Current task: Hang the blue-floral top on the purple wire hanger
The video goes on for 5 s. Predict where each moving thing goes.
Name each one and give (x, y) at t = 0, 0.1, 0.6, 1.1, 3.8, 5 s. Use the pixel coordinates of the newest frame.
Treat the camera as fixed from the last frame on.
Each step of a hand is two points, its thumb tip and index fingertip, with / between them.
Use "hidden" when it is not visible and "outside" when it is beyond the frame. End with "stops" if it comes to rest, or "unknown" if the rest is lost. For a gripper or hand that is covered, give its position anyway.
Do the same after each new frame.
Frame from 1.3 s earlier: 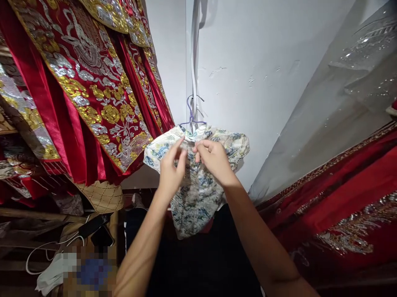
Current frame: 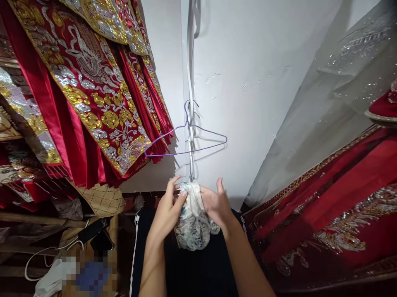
blue-floral white top: (193, 218) (192, 216) (191, 197) (189, 196) (192, 182) (193, 178)
purple wire hanger: (187, 139) (187, 139) (187, 139) (187, 139) (197, 136) (193, 139)
left hand: (187, 193)/(185, 180) (186, 192)/(185, 177) (173, 201)/(167, 206) (149, 170)/(151, 171) (180, 181)/(174, 172) (196, 213)/(190, 200)
right hand: (207, 182)/(185, 191) (202, 183)/(185, 191) (209, 151)/(205, 139) (217, 159)/(211, 159) (212, 157)/(202, 142) unknown

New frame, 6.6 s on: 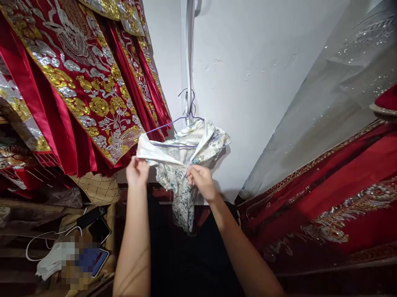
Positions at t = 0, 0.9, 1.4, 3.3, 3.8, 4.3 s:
blue-floral white top: (184, 169) (198, 212) (184, 191) (194, 169) (208, 168) (200, 214)
purple wire hanger: (185, 129) (185, 129) (185, 129) (188, 115) (201, 104) (189, 141)
right hand: (189, 170)/(189, 178) (194, 195)/(193, 191) (205, 152)/(201, 150) unknown

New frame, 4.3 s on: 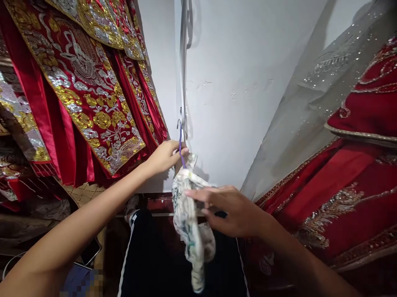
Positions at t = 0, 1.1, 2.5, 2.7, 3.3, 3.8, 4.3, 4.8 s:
blue-floral white top: (191, 219) (178, 178) (173, 180) (172, 180) (180, 178) (179, 181) (173, 176) (187, 199)
purple wire hanger: (181, 151) (174, 125) (177, 137) stops
right hand: (211, 203)/(198, 182) (200, 139)/(200, 122) (184, 201)/(187, 207) (184, 202)/(187, 208) (185, 163)/(183, 167) (180, 147)/(179, 155) (181, 173)/(179, 181) (194, 185)/(186, 190)

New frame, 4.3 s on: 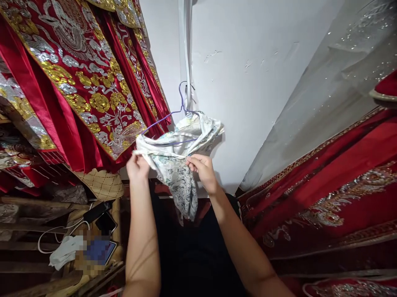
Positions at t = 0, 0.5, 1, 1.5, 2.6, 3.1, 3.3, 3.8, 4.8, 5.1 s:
blue-floral white top: (181, 162) (196, 184) (189, 186) (185, 176) (186, 181) (181, 178) (185, 173) (189, 168) (196, 159) (212, 191)
purple wire hanger: (180, 124) (180, 124) (180, 124) (180, 124) (180, 124) (195, 127) (186, 122) (181, 116) (178, 102) (171, 140)
right hand: (189, 159)/(187, 167) (202, 170)/(194, 175) (203, 146)/(196, 138) (211, 148)/(205, 148) (208, 151)/(202, 151) (208, 156)/(196, 148) (217, 139)/(233, 112) (221, 137)/(223, 140) (254, 103)/(224, 108) (203, 158)/(197, 143)

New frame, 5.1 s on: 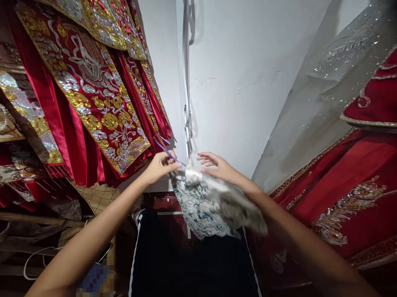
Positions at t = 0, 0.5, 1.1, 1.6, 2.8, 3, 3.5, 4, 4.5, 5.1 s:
blue-floral white top: (211, 205) (174, 186) (189, 181) (182, 177) (187, 174) (189, 174) (190, 178) (188, 173) (198, 172) (193, 212)
purple wire hanger: (172, 157) (206, 123) (187, 136) stops
right hand: (202, 171)/(196, 156) (212, 154)/(224, 132) (200, 170)/(199, 150) (195, 195)/(195, 193) (190, 196)/(190, 202) (191, 192)/(191, 198) (193, 145)/(192, 147) (193, 155)/(195, 159) (207, 176)/(208, 180) (200, 184)/(187, 187)

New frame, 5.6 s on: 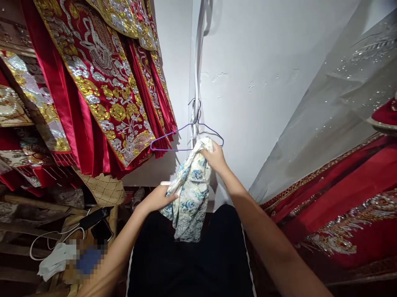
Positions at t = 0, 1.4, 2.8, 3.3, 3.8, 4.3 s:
blue-floral white top: (191, 191) (179, 182) (201, 179) (201, 178) (213, 166) (173, 217)
purple wire hanger: (189, 136) (202, 138) (196, 128) (198, 124) (217, 98) (172, 155)
left hand: (179, 197)/(179, 193) (171, 133)/(178, 124) (162, 146)/(161, 138) (157, 149)/(157, 136) (158, 135)/(156, 117) (183, 152)/(179, 161)
right hand: (199, 153)/(199, 148) (202, 161)/(194, 157) unknown

